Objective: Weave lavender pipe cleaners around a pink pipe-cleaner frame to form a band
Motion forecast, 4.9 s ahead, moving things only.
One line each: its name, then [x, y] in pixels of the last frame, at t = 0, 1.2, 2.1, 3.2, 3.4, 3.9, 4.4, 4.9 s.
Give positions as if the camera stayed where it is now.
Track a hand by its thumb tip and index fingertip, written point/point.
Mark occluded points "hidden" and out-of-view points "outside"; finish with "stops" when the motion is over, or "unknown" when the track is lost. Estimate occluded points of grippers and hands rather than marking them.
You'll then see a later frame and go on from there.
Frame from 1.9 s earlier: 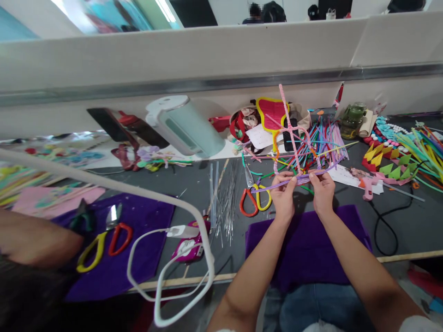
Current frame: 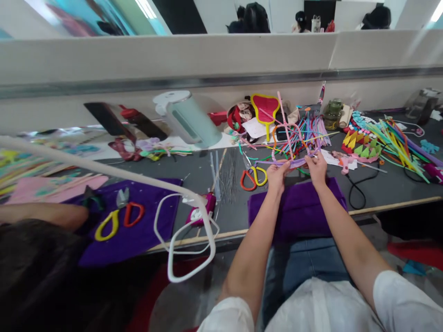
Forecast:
pink pipe-cleaner frame with lavender band: [291, 150] [297, 166] stops
left hand: [291, 163]/[287, 162] [297, 179]/[293, 176] [297, 179]/[294, 177] [287, 175]/[290, 175] stops
right hand: [306, 158]/[309, 156] [314, 168]/[316, 171] [307, 174]/[309, 171] [306, 174]/[308, 174] [306, 174]/[308, 174] [306, 174]/[307, 174] [307, 173]/[307, 173] [310, 170]/[308, 173]

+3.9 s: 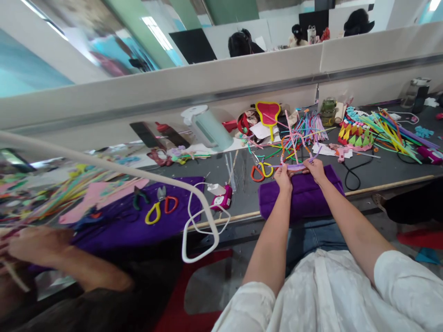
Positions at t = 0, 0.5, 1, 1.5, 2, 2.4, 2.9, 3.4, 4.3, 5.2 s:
right hand: [303, 162]/[305, 162] [304, 161]/[305, 162] [307, 158]/[305, 162] [311, 156]/[308, 158] [309, 158]/[311, 160] [311, 155]/[311, 157] [313, 155]/[315, 157] [313, 155]/[315, 158] [307, 158]/[309, 155] [308, 156]/[308, 157]

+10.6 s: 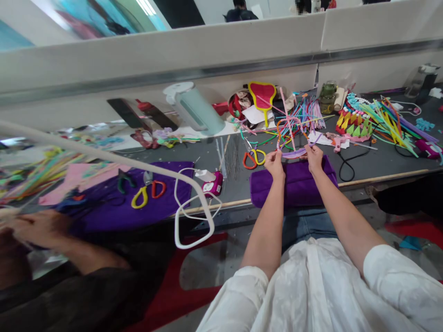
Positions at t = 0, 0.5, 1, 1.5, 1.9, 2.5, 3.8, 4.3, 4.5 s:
pink pipe-cleaner frame with lavender band: [293, 141] [290, 140] [288, 139] [288, 138] [290, 137] [288, 135] [282, 134] stops
right hand: [306, 145]/[306, 148] [304, 146]/[304, 149] [303, 145]/[304, 147] [303, 143]/[304, 146] [304, 143]/[304, 144] [305, 142]/[306, 143] [272, 140]/[271, 142] [279, 143]/[277, 145] [278, 144]/[278, 147]

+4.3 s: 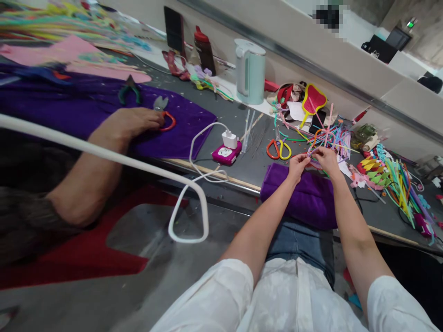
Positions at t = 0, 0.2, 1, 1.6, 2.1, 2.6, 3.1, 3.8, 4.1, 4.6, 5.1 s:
left hand: [312, 159]/[311, 157] [312, 159]/[311, 157] [309, 157]/[306, 155] [312, 155]/[308, 159] [306, 153]/[305, 157] [303, 153]/[301, 157] [304, 152]/[300, 155] [303, 154]/[300, 154] [301, 154]/[296, 156] [301, 154]/[297, 155] [303, 154]/[300, 154]
right hand: [315, 155]/[312, 155] [313, 155]/[311, 157] [317, 163]/[318, 167] [316, 166]/[313, 168] stops

